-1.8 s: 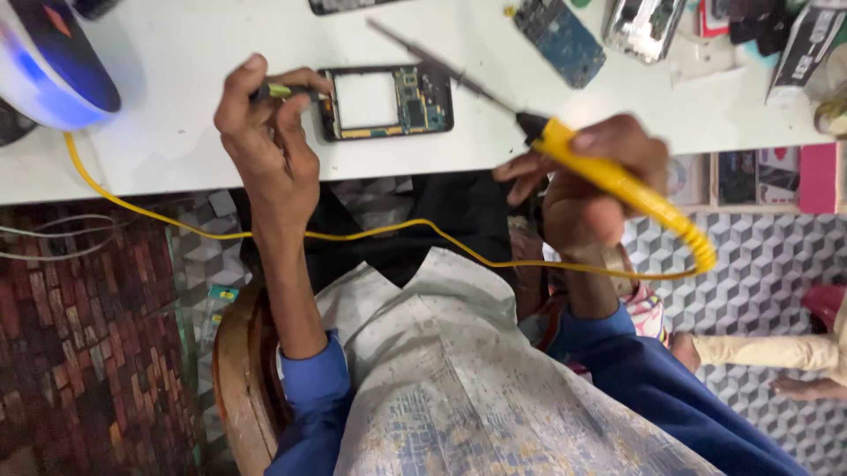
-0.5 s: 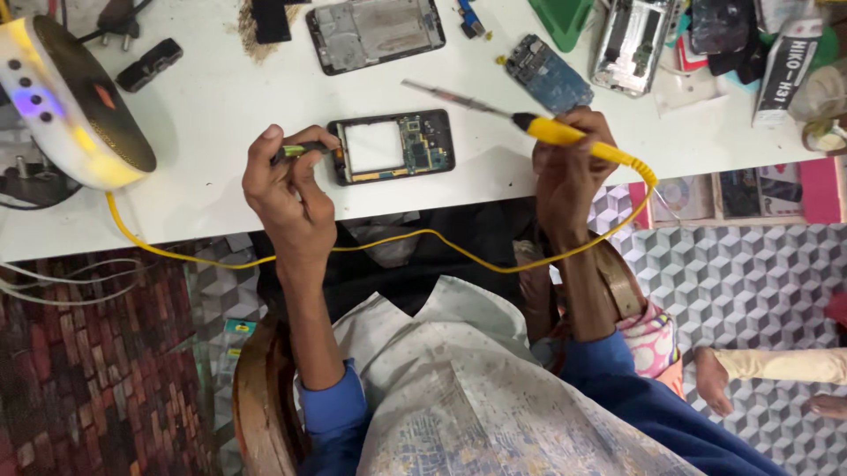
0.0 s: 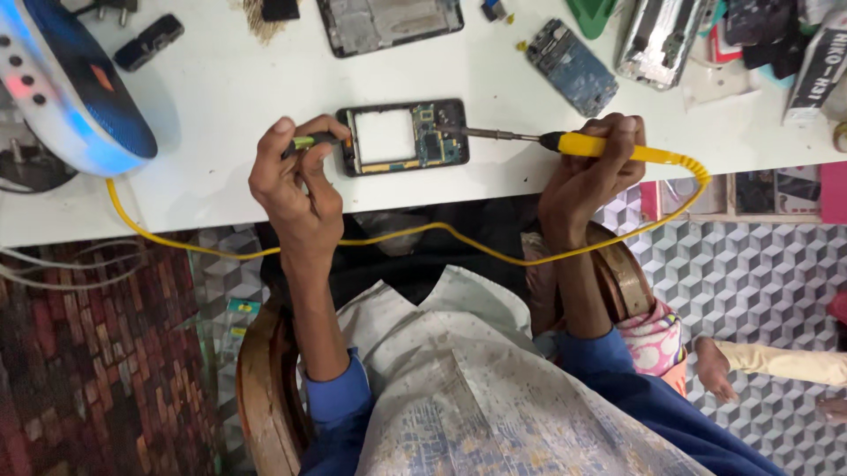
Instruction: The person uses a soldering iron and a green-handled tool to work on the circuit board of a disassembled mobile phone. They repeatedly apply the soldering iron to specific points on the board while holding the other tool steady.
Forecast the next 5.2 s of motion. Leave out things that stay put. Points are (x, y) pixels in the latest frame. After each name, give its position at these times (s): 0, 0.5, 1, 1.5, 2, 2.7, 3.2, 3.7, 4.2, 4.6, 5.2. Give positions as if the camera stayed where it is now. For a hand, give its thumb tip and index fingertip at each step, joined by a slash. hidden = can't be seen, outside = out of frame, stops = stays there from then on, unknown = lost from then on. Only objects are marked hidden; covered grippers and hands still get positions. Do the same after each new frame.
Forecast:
yellow soldering iron: (580, 144) (577, 145) (567, 163) (563, 173) (562, 172) (554, 177) (579, 159) (588, 149) (585, 138) (570, 156) (558, 160)
green and black screwdriver: (304, 141) (310, 144) (313, 144) (309, 143) (295, 138) (286, 143) (293, 144) (288, 145) (292, 136) stops
left hand: (313, 144)/(283, 119) (319, 152)/(294, 132) (325, 142)/(296, 127) (320, 138)/(294, 120) (310, 149)/(280, 126) (299, 147)/(262, 124) (303, 150)/(269, 117) (302, 149)/(265, 125) (321, 138)/(271, 111) (326, 129)/(268, 106) (324, 132)/(272, 106)
right hand: (630, 125)/(601, 138) (634, 131)/(603, 143) (620, 140)/(591, 158) (618, 155)/(588, 170) (612, 158)/(585, 172) (604, 164)/(572, 177) (629, 134)/(602, 154) (639, 125)/(608, 151) (638, 113)/(607, 136) (635, 128)/(600, 148) (621, 141)/(586, 158)

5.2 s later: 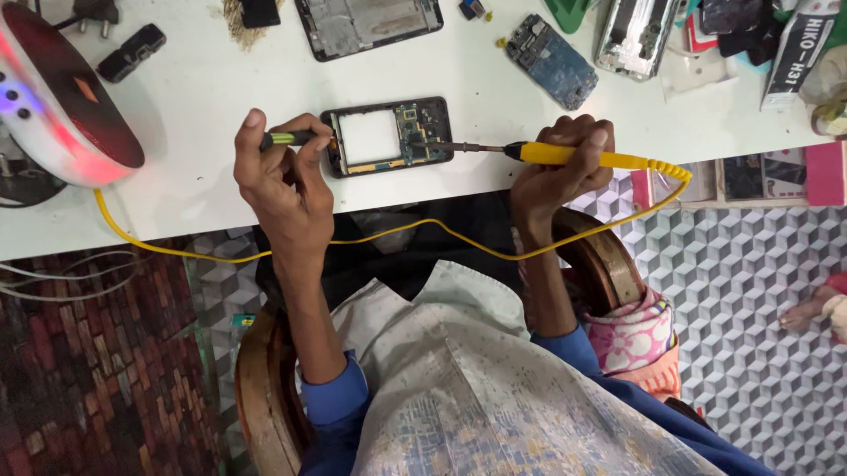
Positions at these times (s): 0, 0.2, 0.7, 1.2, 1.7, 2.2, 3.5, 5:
yellow soldering iron: (543, 153) (544, 156) (529, 169) (547, 163) (563, 113) outside outside outside
green and black screwdriver: (282, 139) (288, 138) (286, 137) (288, 144) (267, 135) (258, 143) (248, 159) (255, 160)
left hand: (311, 136)/(257, 113) (313, 137)/(258, 111) (317, 136)/(260, 113) (316, 136)/(265, 119) (295, 135)/(235, 120) (288, 130)/(222, 115) (287, 150)/(217, 138) (292, 147)/(224, 140)
right hand: (603, 133)/(570, 151) (600, 133)/(570, 152) (586, 153)/(559, 164) (606, 145)/(573, 158) (631, 104)/(581, 102) outside outside outside

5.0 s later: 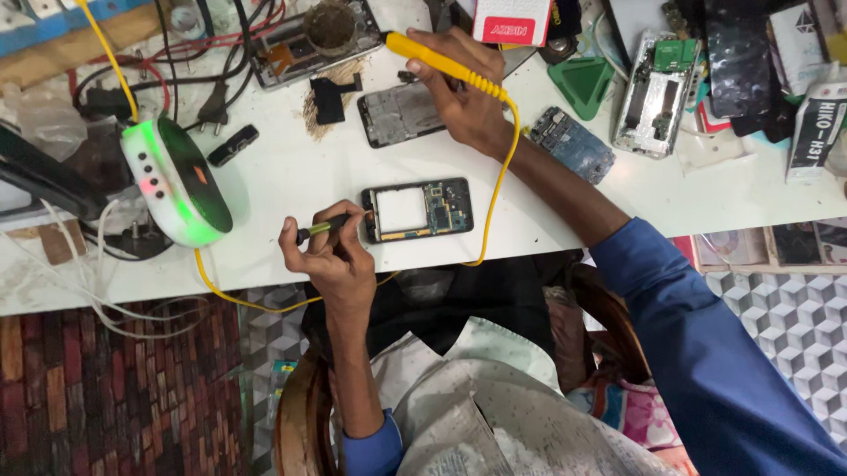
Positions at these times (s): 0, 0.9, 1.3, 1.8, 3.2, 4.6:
yellow soldering iron: (404, 46) (431, 35) (613, 162) (589, 216) (571, 232) (531, 232)
left hand: (349, 217)/(300, 215) (350, 217)/(298, 213) (345, 210)/(292, 213) (353, 217)/(304, 222) (357, 221)/(306, 233) (356, 218)/(306, 224)
right hand: (412, 61)/(410, 31) (446, 48)/(444, 24) (649, 190)/(628, 162) (630, 210)/(603, 212) (610, 227)/(586, 228) (548, 207)/(554, 237)

